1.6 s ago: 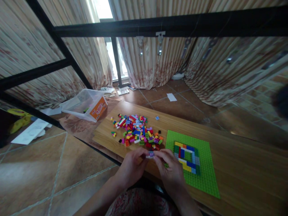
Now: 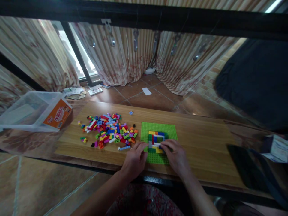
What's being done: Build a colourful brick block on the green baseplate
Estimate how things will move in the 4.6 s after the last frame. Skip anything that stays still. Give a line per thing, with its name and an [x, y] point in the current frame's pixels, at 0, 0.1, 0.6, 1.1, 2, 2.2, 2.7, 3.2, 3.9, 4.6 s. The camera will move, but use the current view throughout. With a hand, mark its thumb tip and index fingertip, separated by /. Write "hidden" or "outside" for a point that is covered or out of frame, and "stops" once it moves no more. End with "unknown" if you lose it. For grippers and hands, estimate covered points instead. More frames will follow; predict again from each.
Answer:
left hand: [145, 153]/[150, 146] [147, 152]/[151, 145] [153, 155]/[157, 145] [153, 155]/[156, 144] [152, 155]/[154, 143] [152, 155]/[156, 144] [152, 154]/[156, 145] [152, 154]/[155, 144] [118, 154]/[120, 149] [120, 152]/[121, 150]
right hand: [162, 145]/[160, 145] [162, 144]/[160, 145] [161, 144]/[160, 146] [161, 144]/[160, 145] [161, 144]/[160, 146] [161, 144]/[160, 147] [162, 143]/[161, 145] [165, 142]/[165, 144] [147, 158]/[145, 157] [133, 138]/[132, 137]

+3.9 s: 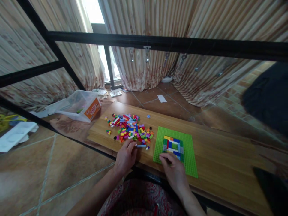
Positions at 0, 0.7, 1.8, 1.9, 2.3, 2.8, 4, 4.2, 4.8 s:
dark blue brick: hidden hidden [157, 142] [170, 145] [183, 146] [174, 144] stops
right hand: [162, 157]/[159, 156] [150, 138]/[148, 137] [157, 144]/[156, 140] [170, 148]/[170, 144] [182, 148]/[181, 145] [176, 146]/[174, 143] [175, 140]/[181, 139] [175, 140]/[181, 139] [176, 146]/[175, 144]

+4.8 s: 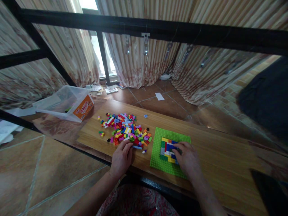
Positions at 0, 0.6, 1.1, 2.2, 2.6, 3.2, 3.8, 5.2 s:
dark blue brick: [171, 148] [172, 147] [174, 145] [197, 159] [177, 150] [143, 143] [144, 145] [144, 145]
short pale blue brick: hidden hidden hidden [167, 147] [139, 145] [126, 141] [125, 141] [128, 139]
left hand: [132, 148]/[134, 144] [131, 148]/[134, 146] [113, 127]/[115, 123] [163, 147]/[165, 149] [137, 148]/[140, 147] [122, 144]/[125, 141] [123, 146]/[126, 141] [125, 144]/[127, 140]
right hand: [174, 148]/[173, 146] [174, 149]/[174, 150] [172, 148]/[175, 145] [198, 161]/[198, 159] [177, 152]/[177, 149] [143, 143]/[142, 139] [139, 133]/[137, 127] [173, 150]/[172, 145]

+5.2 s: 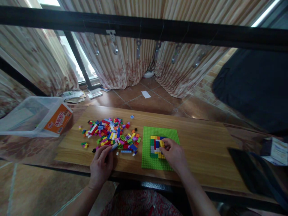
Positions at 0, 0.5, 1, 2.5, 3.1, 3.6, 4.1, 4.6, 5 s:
left hand: [112, 152]/[113, 147] [112, 152]/[113, 147] [112, 153]/[114, 147] [112, 153]/[114, 147] [140, 151]/[143, 145] [160, 156]/[160, 145] [158, 154]/[159, 147] [160, 155]/[161, 145] [132, 165]/[138, 158]
right hand: [162, 147]/[161, 142] [160, 147]/[160, 144] [164, 148]/[159, 145] [170, 157]/[161, 150] [168, 140]/[167, 139] [162, 140]/[165, 136] [161, 140]/[165, 136] [166, 136]/[166, 134] [145, 125]/[142, 121]

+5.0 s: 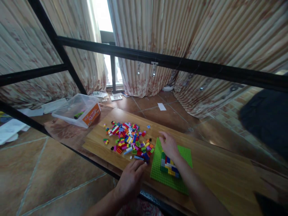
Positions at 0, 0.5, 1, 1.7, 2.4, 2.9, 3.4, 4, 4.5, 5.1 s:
light blue square brick: [148, 127] [156, 129] [191, 164] [186, 164] [176, 159] [176, 159] [178, 160] hidden hidden hidden
small dark brown brick: [150, 140] [150, 140] [150, 140] [150, 140] [150, 140] [150, 140] [150, 140] [150, 140] [150, 140] [185, 157]
small black brick: [112, 148] [112, 148] [112, 148] [112, 148] [112, 148] [112, 148] [112, 148] [113, 147] [114, 146] [127, 152]
left hand: [145, 172]/[151, 166] [134, 163]/[139, 159] [150, 177]/[156, 174] [148, 171]/[153, 170] [148, 171]/[153, 170] [147, 172]/[153, 170] [130, 161]/[133, 156] [113, 148]/[115, 146] [115, 148]/[116, 146] [129, 155]/[128, 151]
right hand: [161, 137]/[158, 133] [156, 130]/[153, 130] [189, 164]/[188, 161] [186, 165]/[185, 162] [178, 161]/[175, 157] [177, 160]/[175, 157] [178, 160]/[177, 157] [153, 154]/[151, 149] [151, 140]/[148, 140] [184, 159]/[184, 155]

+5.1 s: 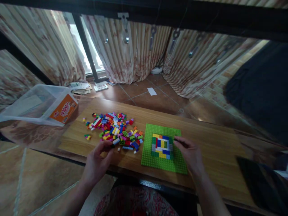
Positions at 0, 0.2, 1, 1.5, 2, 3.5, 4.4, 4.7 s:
small dark brown brick: [175, 139] [171, 141] [166, 142] [165, 143] [165, 143] [165, 143] [166, 145] [166, 145]
small black brick: [112, 146] [133, 155] [141, 159] hidden hidden hidden [143, 158] [153, 156]
left hand: [114, 149]/[112, 145] [132, 157]/[133, 156] [140, 161]/[143, 161] [140, 162]/[143, 161] [139, 162]/[144, 161] [140, 162]/[144, 161] [143, 161]/[144, 159] [154, 161]/[152, 156]
right hand: [174, 141]/[174, 138] [173, 144]/[170, 141] [167, 142]/[163, 143] [168, 142]/[163, 143] [168, 142]/[165, 143] [167, 142]/[166, 142] [170, 140]/[170, 138] [165, 160]/[161, 155]

